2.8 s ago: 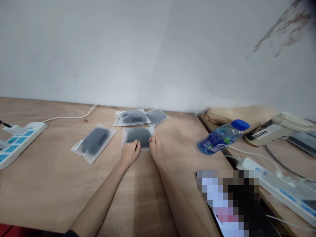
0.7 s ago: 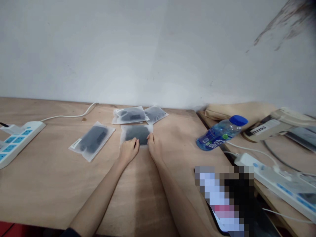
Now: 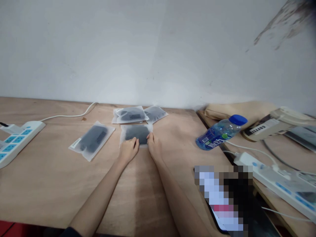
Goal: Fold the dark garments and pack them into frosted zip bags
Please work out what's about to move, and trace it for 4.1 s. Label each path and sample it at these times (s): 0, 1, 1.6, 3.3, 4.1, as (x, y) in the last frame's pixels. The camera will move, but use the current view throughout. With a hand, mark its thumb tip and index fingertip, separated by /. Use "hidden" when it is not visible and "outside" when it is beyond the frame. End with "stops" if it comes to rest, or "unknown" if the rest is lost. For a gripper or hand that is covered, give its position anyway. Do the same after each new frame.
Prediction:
frosted zip bag: (131, 115) (131, 115) (131, 115) (130, 168) (148, 173)
navy garment: hidden hidden hidden (132, 165) (146, 173)
left hand: (138, 140)/(136, 144) (138, 140)/(136, 144) (138, 140)/(137, 145) (143, 183)/(144, 184) (111, 186)/(111, 189)
right hand: (151, 134)/(147, 139) (146, 134)/(147, 132) (151, 133)/(146, 139) unknown

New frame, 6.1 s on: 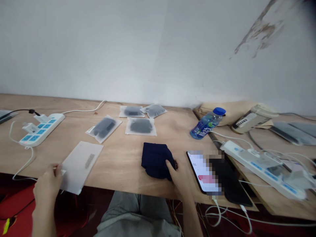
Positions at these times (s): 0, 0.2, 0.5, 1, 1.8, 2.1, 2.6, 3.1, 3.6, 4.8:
navy garment: (157, 160) (156, 160) (156, 160) (155, 156) (144, 155) (144, 156) (147, 156) (145, 154) (143, 167) (144, 168)
left hand: (62, 166)/(59, 167) (66, 160)/(60, 157) (137, 166)/(137, 157) (147, 152)/(150, 149) (127, 152)/(127, 148) (106, 155)/(101, 146) (125, 139)/(127, 139) (105, 160)/(107, 159) (130, 164)/(127, 150) (131, 129)/(129, 133)
right hand: (168, 159)/(168, 158) (169, 158)/(170, 157) (175, 160)/(172, 157) (182, 162)/(176, 158) (158, 169)/(153, 163) (175, 166)/(170, 162) (170, 146)/(167, 145) (184, 170)/(182, 170) (158, 165)/(160, 155) (133, 134)/(132, 134)

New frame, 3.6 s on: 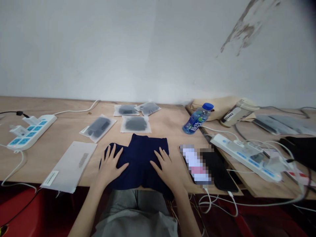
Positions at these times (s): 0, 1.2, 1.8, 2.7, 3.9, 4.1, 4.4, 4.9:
frosted zip bag: (136, 124) (139, 124) (135, 122) (140, 167) (137, 159) (139, 146) (130, 153) (70, 165)
black garment: hidden hidden hidden hidden (139, 161) (141, 145) (140, 149) (154, 150)
left hand: (126, 162)/(122, 148) (126, 128)/(124, 131) (123, 126)/(122, 130) (118, 152)/(118, 163) (118, 148)/(121, 147) (121, 151)/(119, 145) (118, 153)/(119, 153) (58, 159)/(53, 157)
right hand: (153, 161)/(155, 151) (128, 131)/(127, 132) (153, 123)/(152, 123) (157, 163)/(151, 161) (148, 159)/(145, 157) (152, 149)/(147, 144) (150, 149)/(147, 145) (159, 150)/(158, 147)

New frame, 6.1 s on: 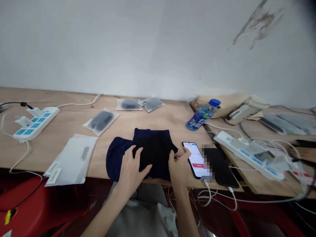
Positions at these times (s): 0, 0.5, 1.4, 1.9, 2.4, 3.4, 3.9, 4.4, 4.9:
frosted zip bag: (101, 121) (101, 121) (101, 121) (101, 121) (101, 121) (105, 114) (151, 136) (154, 150) (156, 148)
black garment: (153, 151) (143, 149) (147, 144) (150, 163) stops
left hand: (148, 162)/(143, 148) (112, 157)/(112, 154) (114, 136)/(113, 136) (119, 117)/(119, 120) (133, 150)/(134, 140) (96, 122)/(97, 121) (123, 130)/(122, 130) (155, 145)/(160, 135) (146, 142)/(148, 139)
right hand: (172, 150)/(180, 146) (171, 153)/(172, 153) (183, 140)/(183, 143) (187, 123)/(187, 121) (158, 146)/(158, 138) (153, 152)/(155, 143) (174, 142)/(175, 133) (167, 147)/(164, 144) (173, 146)/(171, 143)

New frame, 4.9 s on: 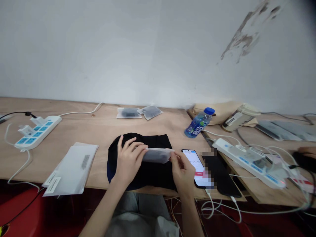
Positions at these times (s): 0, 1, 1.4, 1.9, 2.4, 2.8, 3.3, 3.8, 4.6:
frosted zip bag: (156, 155) (141, 157) (140, 162) (143, 152) (109, 144) (82, 157) stops
navy garment: hidden (144, 159) (142, 162) (143, 152) (155, 156) (159, 152) (147, 156) (146, 155) (135, 151)
left hand: (145, 150)/(148, 147) (126, 152)/(130, 149) (129, 156)/(132, 152) (127, 152)/(129, 152) (97, 146)/(93, 146) (71, 152)/(58, 149) (142, 169)/(141, 157) (141, 155)/(143, 153) (139, 162)/(142, 159)
right hand: (171, 153)/(170, 151) (157, 159)/(150, 155) (148, 164)/(146, 161) (152, 151)/(147, 148) (164, 153)/(162, 149) (163, 152)/(164, 150) (160, 160)/(156, 152) (161, 158)/(159, 154) (155, 165)/(150, 157)

